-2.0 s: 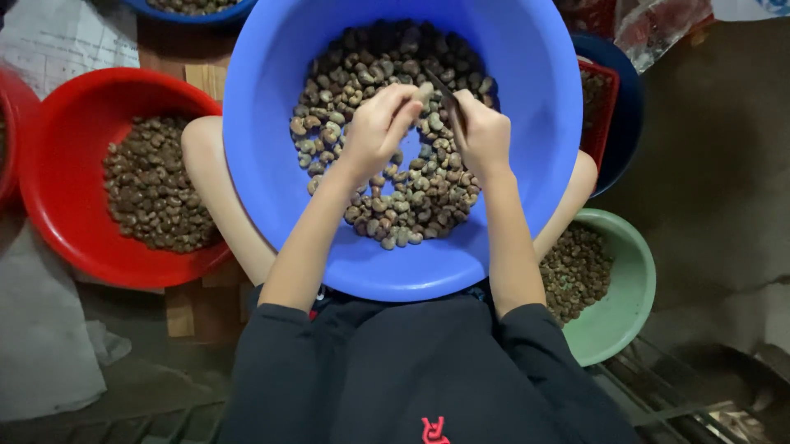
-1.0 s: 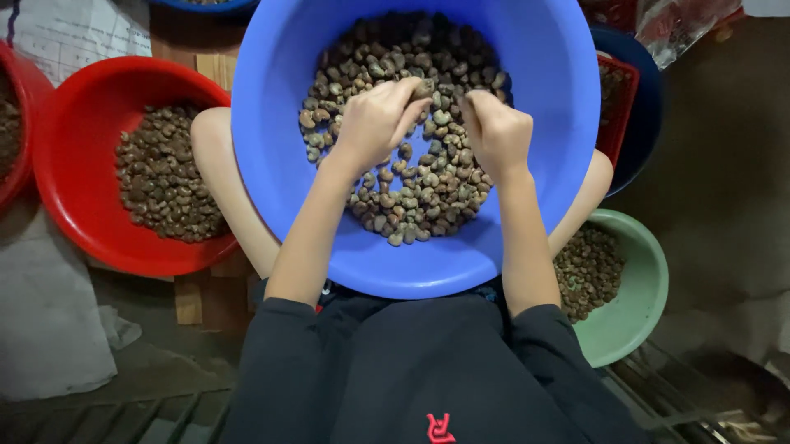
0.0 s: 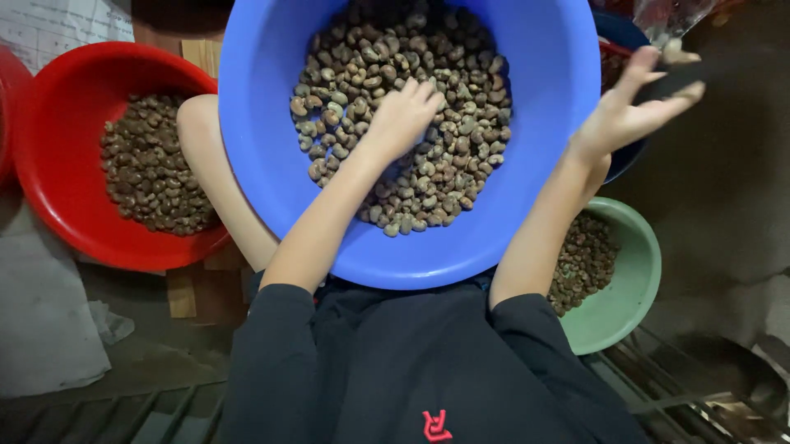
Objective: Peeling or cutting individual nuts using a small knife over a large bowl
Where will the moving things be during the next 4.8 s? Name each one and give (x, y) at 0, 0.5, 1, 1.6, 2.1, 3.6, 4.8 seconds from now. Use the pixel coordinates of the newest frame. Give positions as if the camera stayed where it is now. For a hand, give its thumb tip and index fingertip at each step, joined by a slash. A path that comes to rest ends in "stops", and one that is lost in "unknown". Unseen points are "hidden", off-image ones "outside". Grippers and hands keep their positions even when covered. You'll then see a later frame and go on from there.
small dark knife: (691, 74) (512, 53) (481, 52) (458, 106) (459, 100) (472, 75) (610, 76)
cashew nut: hidden hidden (442, 77) (436, 91) (437, 106) (436, 84) hidden
left hand: (421, 102)/(431, 92) (450, 104)/(452, 89) (441, 93)/(451, 91) (431, 107)/(432, 109) (437, 120)/(428, 106) (437, 95)/(440, 87) (457, 140)/(462, 130)
right hand: (646, 55)/(684, 53) (491, 70)/(497, 63) (476, 81)/(473, 80) (459, 99)/(461, 105) (439, 108)/(452, 113) (462, 89)/(446, 101) (585, 64)/(604, 57)

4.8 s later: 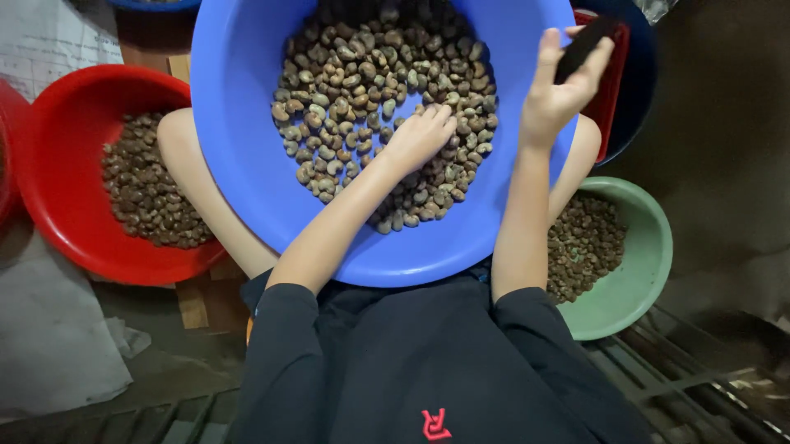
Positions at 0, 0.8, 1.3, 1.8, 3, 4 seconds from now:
small dark knife: (583, 47) (457, 50) (454, 47) (436, 71) (449, 55) (446, 40)
cashew nut: hidden (415, 75) (416, 74) (398, 63) (418, 83) (415, 77)
left hand: (441, 127)/(445, 116) (410, 69)/(402, 76) (408, 84)/(422, 93) (396, 75)/(404, 71) (419, 96)/(418, 71) (413, 89)/(414, 66)
right hand: (555, 37)/(575, 27) (426, 79)/(428, 63) (437, 72)/(436, 59) (440, 72)/(437, 65) (430, 75)/(429, 83) (434, 68)/(433, 68)

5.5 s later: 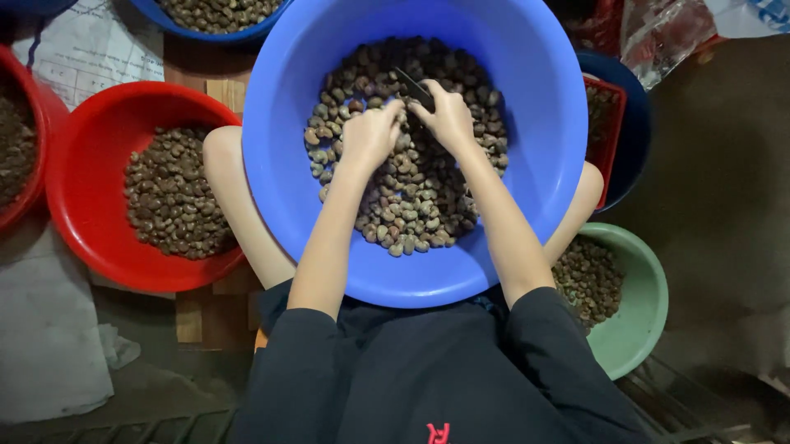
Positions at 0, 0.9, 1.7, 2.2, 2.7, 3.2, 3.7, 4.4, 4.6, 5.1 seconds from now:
small dark knife: (416, 90) (447, 69) (454, 116) (451, 87) (440, 108) (449, 84) (443, 89) (578, 78) (496, 78) (463, 82)
left hand: (393, 123)/(394, 109) (419, 116)/(425, 105) (422, 116)/(422, 108) (427, 117)/(426, 104) (416, 112)/(415, 100) (420, 119)/(419, 103) (429, 125)/(430, 111) (415, 124)/(408, 102) (429, 116)/(423, 98) (438, 127)/(445, 97)
right hand: (417, 104)/(424, 82) (434, 99)/(430, 97) (451, 110)/(452, 112) (443, 105)/(438, 111) (445, 110)/(439, 114) (442, 111)/(438, 110) (448, 98)/(454, 108) (555, 75)/(588, 70) (475, 94)/(481, 84) (454, 110)/(452, 104)

